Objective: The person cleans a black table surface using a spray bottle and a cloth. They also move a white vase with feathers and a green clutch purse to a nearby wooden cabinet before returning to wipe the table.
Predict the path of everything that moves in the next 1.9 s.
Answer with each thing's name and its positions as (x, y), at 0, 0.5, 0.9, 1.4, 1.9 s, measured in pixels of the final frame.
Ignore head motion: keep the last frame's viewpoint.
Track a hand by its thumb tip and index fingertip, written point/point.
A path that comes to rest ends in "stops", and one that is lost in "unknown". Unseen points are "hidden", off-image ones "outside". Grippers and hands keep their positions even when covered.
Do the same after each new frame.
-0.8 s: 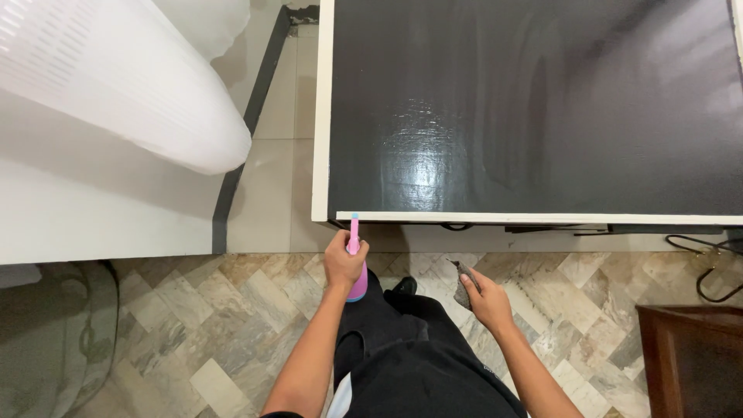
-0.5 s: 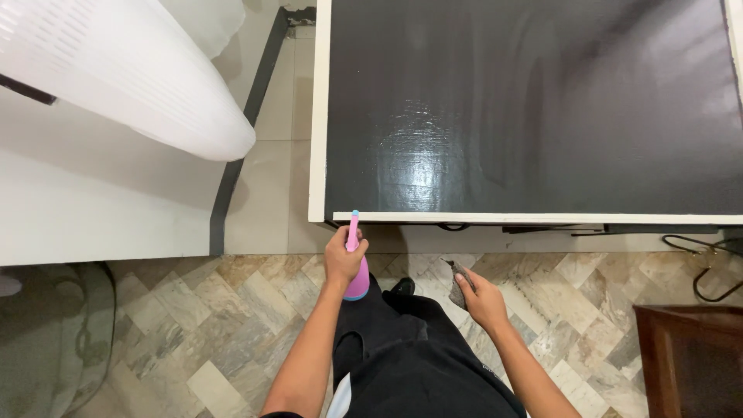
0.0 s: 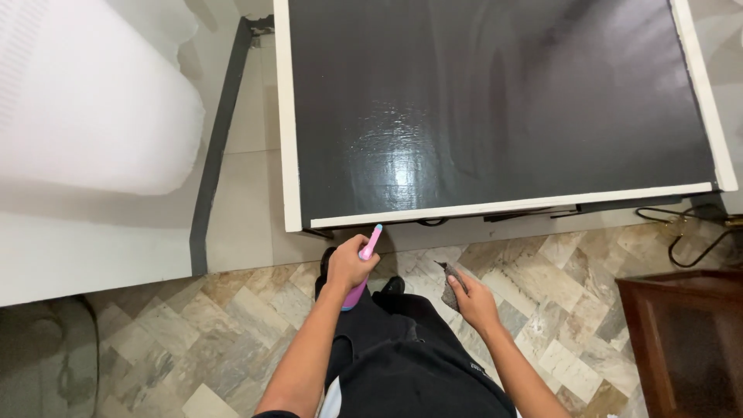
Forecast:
pink spray bottle: (360, 269) (337, 268) (335, 271) (338, 263) (288, 177)
gray cleaning cloth: (453, 287) (455, 291) (456, 294) (442, 278) (426, 197)
left hand: (375, 258)/(369, 250) (345, 253)/(336, 245) (343, 257)/(333, 256) (346, 254)/(338, 244) (298, 166)/(277, 150)
right hand: (451, 279)/(451, 273) (455, 283)/(454, 279) (456, 285)/(455, 281) (441, 265)/(439, 263) (416, 193)/(423, 182)

